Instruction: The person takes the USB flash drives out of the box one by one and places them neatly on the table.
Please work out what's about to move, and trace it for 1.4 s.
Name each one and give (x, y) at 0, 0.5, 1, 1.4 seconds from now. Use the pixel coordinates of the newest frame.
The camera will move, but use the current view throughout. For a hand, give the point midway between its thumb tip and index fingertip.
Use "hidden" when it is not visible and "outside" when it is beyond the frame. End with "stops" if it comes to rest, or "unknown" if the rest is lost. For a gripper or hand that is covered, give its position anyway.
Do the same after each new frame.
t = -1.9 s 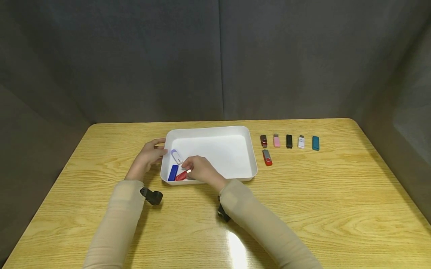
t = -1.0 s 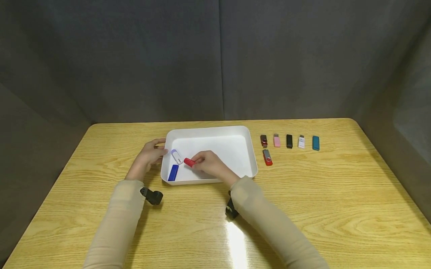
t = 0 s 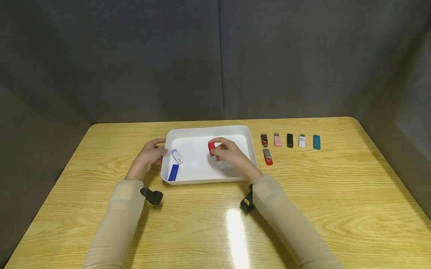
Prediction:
red USB flash drive: (212, 149) (223, 147) (242, 141) (255, 141)
right hand: (212, 147) (222, 143) (240, 138) (252, 137)

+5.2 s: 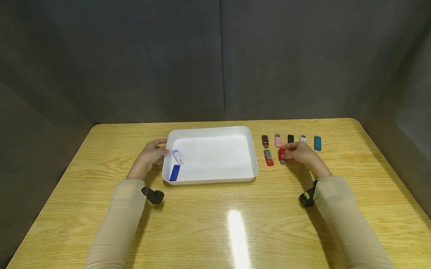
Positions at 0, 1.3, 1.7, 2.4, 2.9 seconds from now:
right hand: (278, 151) (279, 152) (281, 147) (261, 137) unknown

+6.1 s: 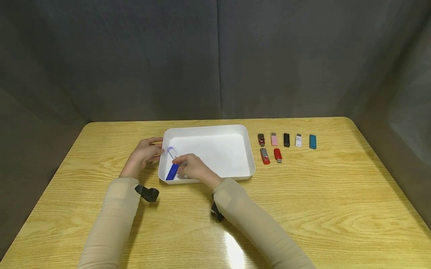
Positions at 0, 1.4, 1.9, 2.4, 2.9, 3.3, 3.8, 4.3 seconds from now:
dark blue USB flash drive: (172, 172) (185, 162) (199, 155) (210, 149) (221, 145) (233, 142) (248, 141) hidden
right hand: (179, 166) (191, 155) (202, 147) (213, 142) (223, 138) (234, 134) (248, 135) unknown

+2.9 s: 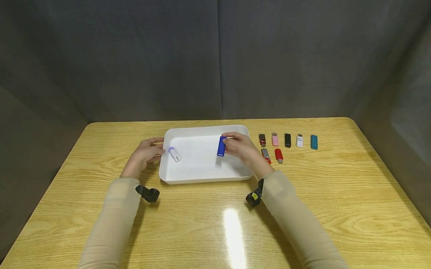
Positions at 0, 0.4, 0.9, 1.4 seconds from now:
dark blue USB flash drive: (222, 146) (234, 142) (249, 141) hidden
right hand: (224, 138) (235, 134) (249, 135) unknown

